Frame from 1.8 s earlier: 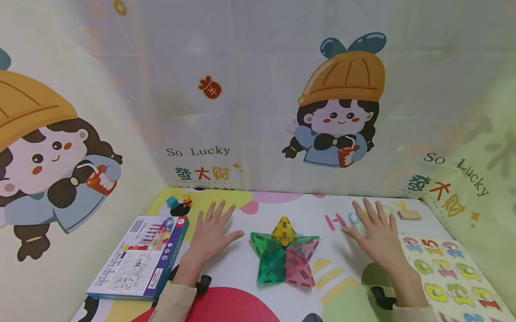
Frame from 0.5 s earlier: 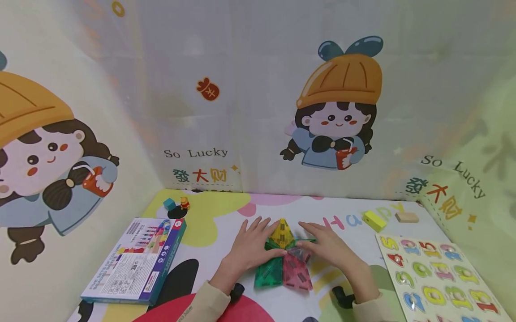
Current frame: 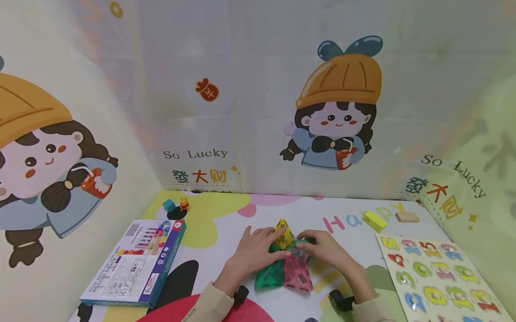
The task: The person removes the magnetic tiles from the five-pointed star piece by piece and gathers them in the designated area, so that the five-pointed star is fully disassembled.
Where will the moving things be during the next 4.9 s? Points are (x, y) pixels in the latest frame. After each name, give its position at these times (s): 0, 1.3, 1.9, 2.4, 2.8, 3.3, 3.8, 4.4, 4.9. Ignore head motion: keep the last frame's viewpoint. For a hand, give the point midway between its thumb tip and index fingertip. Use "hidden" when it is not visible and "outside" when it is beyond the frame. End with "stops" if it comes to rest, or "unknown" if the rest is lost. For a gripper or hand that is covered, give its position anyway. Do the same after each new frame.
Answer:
green triangular magnetic tile: (297, 242) (299, 238) (304, 236) (305, 235) (307, 218) (312, 209) stops
left hand: (288, 242) (287, 244) (288, 245) (289, 256) stops
right hand: (296, 245) (311, 242) (316, 238) (318, 238) (319, 223) (324, 212) (327, 211) (326, 222) (318, 234)

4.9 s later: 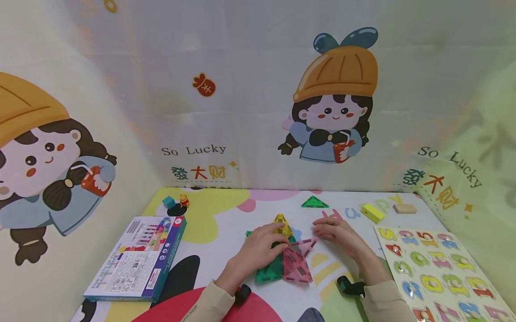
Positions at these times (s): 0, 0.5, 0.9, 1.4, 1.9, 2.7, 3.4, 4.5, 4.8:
pink triangular magnetic tile: (304, 247) (301, 248) (301, 247) (302, 247) (304, 246) (312, 224) (315, 217) stops
right hand: (317, 227) (310, 242) (311, 244) (312, 245) (314, 244) (324, 223) (326, 215) (309, 235) (298, 241)

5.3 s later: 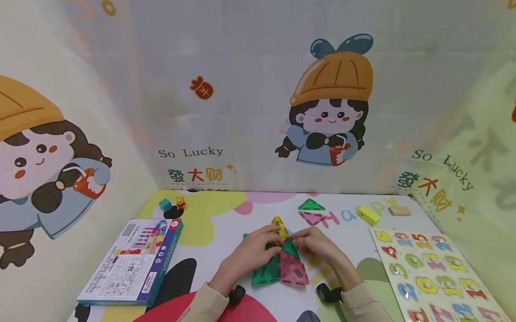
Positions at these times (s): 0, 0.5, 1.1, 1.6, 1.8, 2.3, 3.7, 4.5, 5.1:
green triangular magnetic tile: (289, 248) (289, 248) (289, 248) (291, 249) (292, 251) (294, 252) (310, 238) stops
right hand: (292, 242) (292, 241) (293, 240) (293, 246) (295, 246) (298, 247) (318, 234) (312, 237) (294, 269)

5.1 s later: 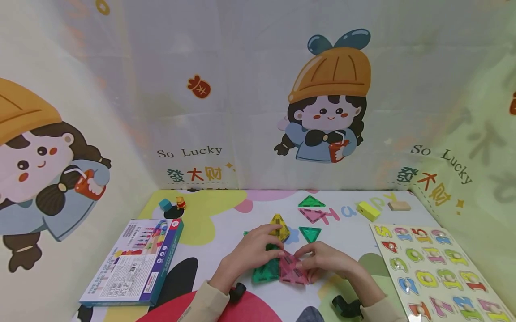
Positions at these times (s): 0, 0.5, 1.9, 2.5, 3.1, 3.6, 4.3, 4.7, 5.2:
pink triangular magnetic tile: (296, 267) (297, 266) (326, 237) (342, 226) (341, 229) (342, 227) (345, 228) stops
right hand: (295, 266) (299, 264) (325, 235) (348, 222) (352, 221) (344, 230) (325, 238) (300, 277) (296, 281)

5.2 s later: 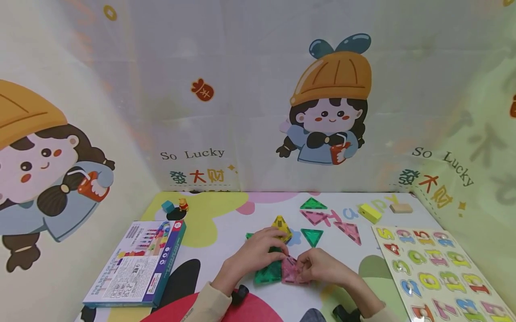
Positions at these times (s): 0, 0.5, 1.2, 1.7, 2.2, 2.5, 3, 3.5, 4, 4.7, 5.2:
pink triangular magnetic tile: (292, 274) (292, 274) (305, 262) (327, 244) (339, 240) stops
pink triangular magnetic tile: (289, 263) (289, 263) (289, 263) (289, 263) (289, 263) (289, 263) (289, 263) (289, 263) (289, 266) (289, 267) (299, 266)
right hand: (298, 282) (299, 282) (316, 271) (332, 252) (347, 246) (348, 244) (351, 242) (322, 246) (295, 265) (296, 269) (308, 271)

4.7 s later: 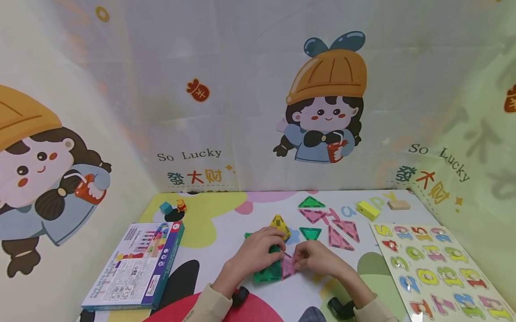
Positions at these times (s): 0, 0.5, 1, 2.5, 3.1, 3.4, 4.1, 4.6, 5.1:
pink triangular magnetic tile: (288, 266) (298, 265) (318, 260) stops
left hand: (285, 256) (284, 256) (284, 256) (282, 238) (278, 232) stops
right hand: (295, 268) (307, 270) (329, 263) (302, 241) (286, 232) (283, 231) stops

